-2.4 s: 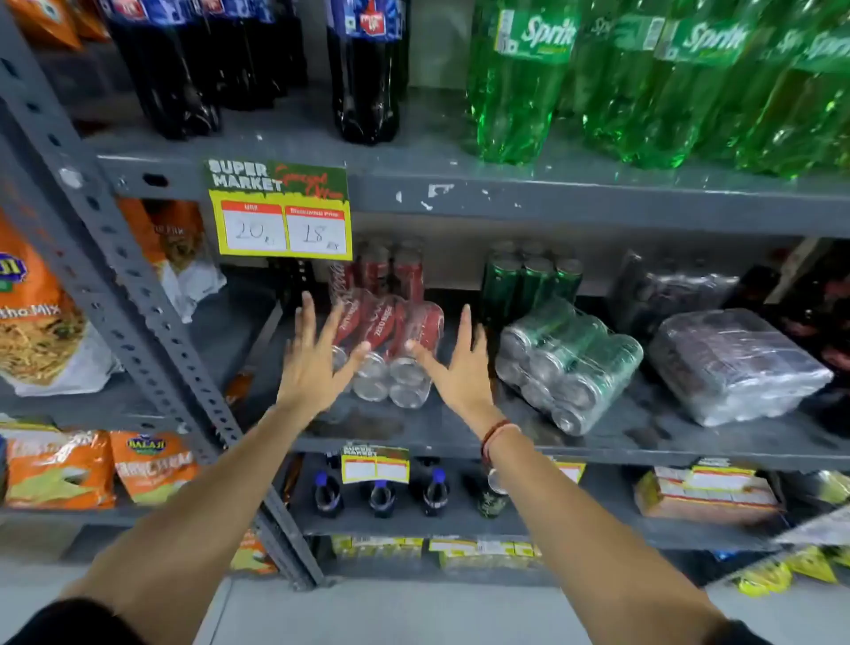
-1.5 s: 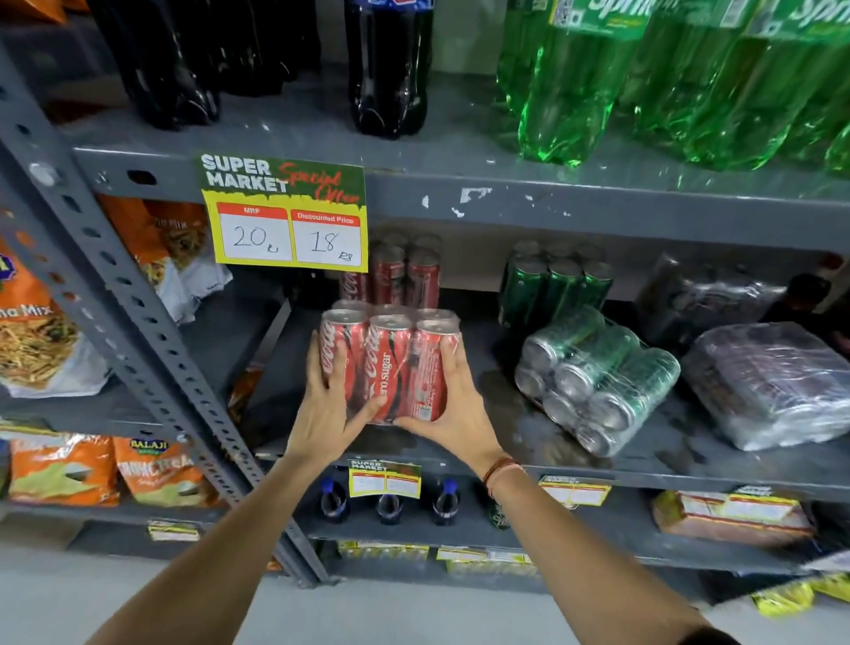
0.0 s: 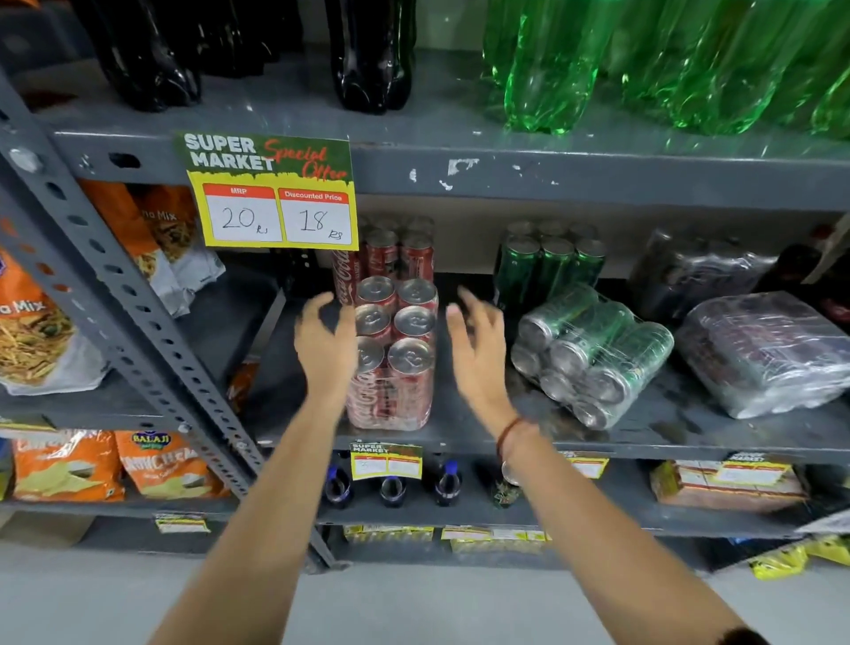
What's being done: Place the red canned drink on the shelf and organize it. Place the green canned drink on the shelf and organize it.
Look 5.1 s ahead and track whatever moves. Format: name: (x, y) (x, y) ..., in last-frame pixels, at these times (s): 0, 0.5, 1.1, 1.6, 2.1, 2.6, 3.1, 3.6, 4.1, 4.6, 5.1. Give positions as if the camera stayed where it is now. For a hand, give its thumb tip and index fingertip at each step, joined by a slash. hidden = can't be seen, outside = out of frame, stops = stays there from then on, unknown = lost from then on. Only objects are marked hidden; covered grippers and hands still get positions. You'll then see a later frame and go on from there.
red Coca-Cola can six-pack: (393, 354) (378, 344) (374, 339) (360, 338) stops
green can six-pack: (591, 355) (591, 355) (591, 355) (591, 355) (598, 350) (587, 343) (587, 344) (587, 347) (579, 341) (585, 343) (592, 342)
left hand: (349, 307)/(334, 293) (398, 360)/(343, 308) (352, 365)/(349, 291) (618, 321)/(567, 264) (609, 349)/(564, 285) (588, 396)/(529, 327) (596, 329)/(535, 311) (578, 312)/(565, 287) (660, 376)/(560, 326) (564, 372)/(550, 294) (588, 338)/(556, 271)
right hand: (449, 309)/(457, 292) (398, 315)/(409, 288) (393, 327)/(424, 308) (625, 318)/(699, 308) (618, 324)/(639, 325) (603, 366)/(630, 326) (614, 304)/(605, 294) (615, 368)/(608, 347) (580, 301)/(583, 277) (593, 324)/(633, 306) (731, 308)/(763, 288)

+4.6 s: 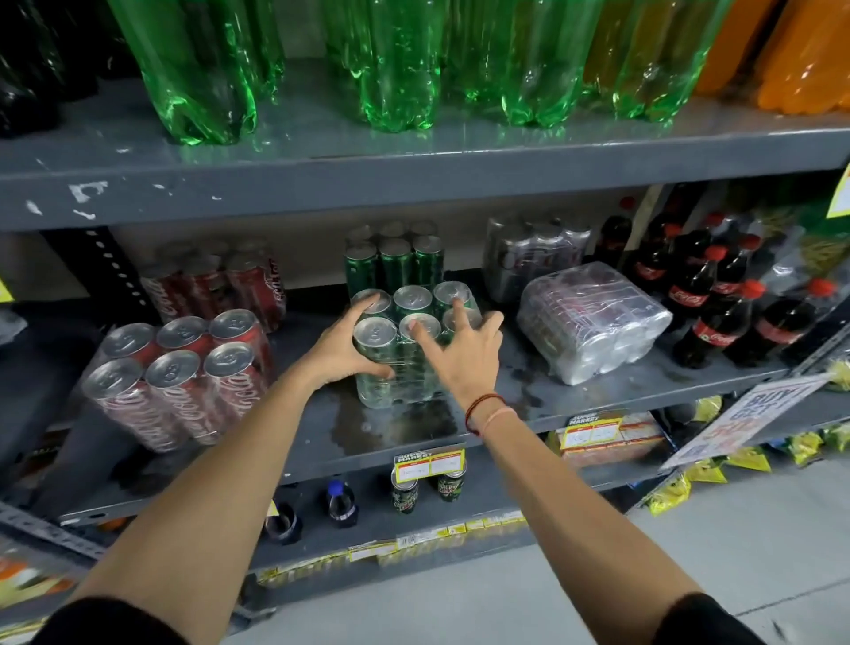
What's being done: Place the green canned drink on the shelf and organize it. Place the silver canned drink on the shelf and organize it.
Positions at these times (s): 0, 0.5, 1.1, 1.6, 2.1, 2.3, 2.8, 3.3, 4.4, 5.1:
silver can six-pack: (592, 321) (592, 321) (581, 322) (598, 329) (610, 338) (601, 339) (597, 337) (590, 340) (590, 335) (601, 345)
left hand: (397, 375)/(380, 298) (415, 337)/(382, 275) (614, 326)/(540, 281) (605, 386)/(581, 299) (629, 349)/(578, 300) (669, 352)/(590, 302) (594, 284)/(597, 276) (687, 373)/(592, 326) (598, 367)/(556, 294) (606, 383)/(566, 298)
right hand: (413, 323)/(456, 298) (526, 288)/(557, 265) (607, 309)/(624, 278) (611, 361)/(668, 322) (678, 300)/(689, 274) (641, 300)/(632, 288) (650, 341)/(634, 326) (596, 286)/(590, 276) (620, 307)/(635, 282) (630, 318)/(645, 291)

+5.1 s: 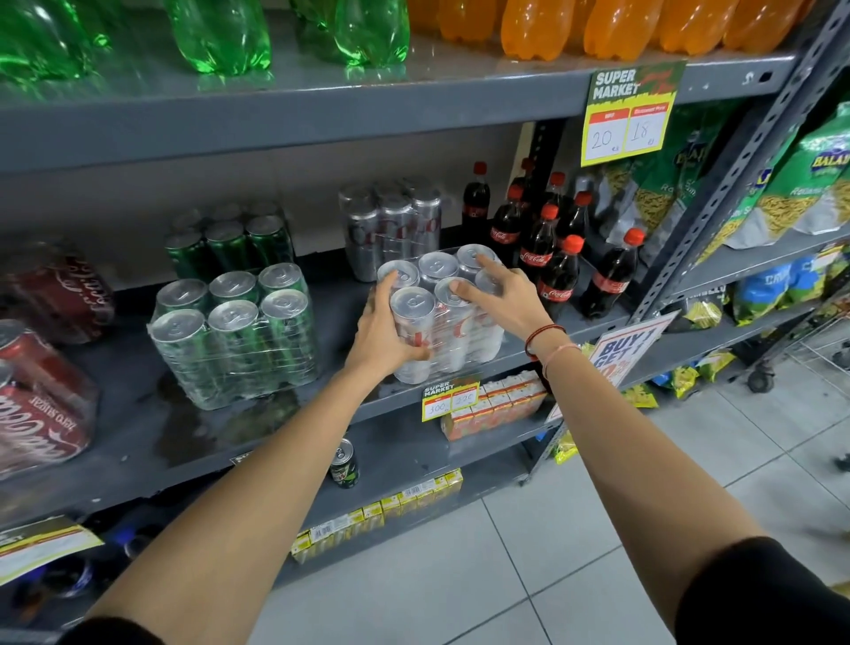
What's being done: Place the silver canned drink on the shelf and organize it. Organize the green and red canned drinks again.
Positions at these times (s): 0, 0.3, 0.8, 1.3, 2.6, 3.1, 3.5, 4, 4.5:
red Coca-Cola can six-pack: (37, 402) (37, 402) (37, 402) (37, 402) (37, 402) outside outside outside outside
green can six-pack: (235, 334) (235, 334) (247, 335) (244, 368) (234, 375) stops
left hand: (438, 352)/(395, 270) (333, 280)/(283, 217) (235, 365)/(174, 302) (219, 407)/(162, 333) outside outside outside outside outside
right hand: (455, 283)/(477, 255) (396, 247)/(434, 213) (231, 318)/(278, 279) (237, 351)/(281, 301) (14, 355)/(91, 271) outside outside outside outside

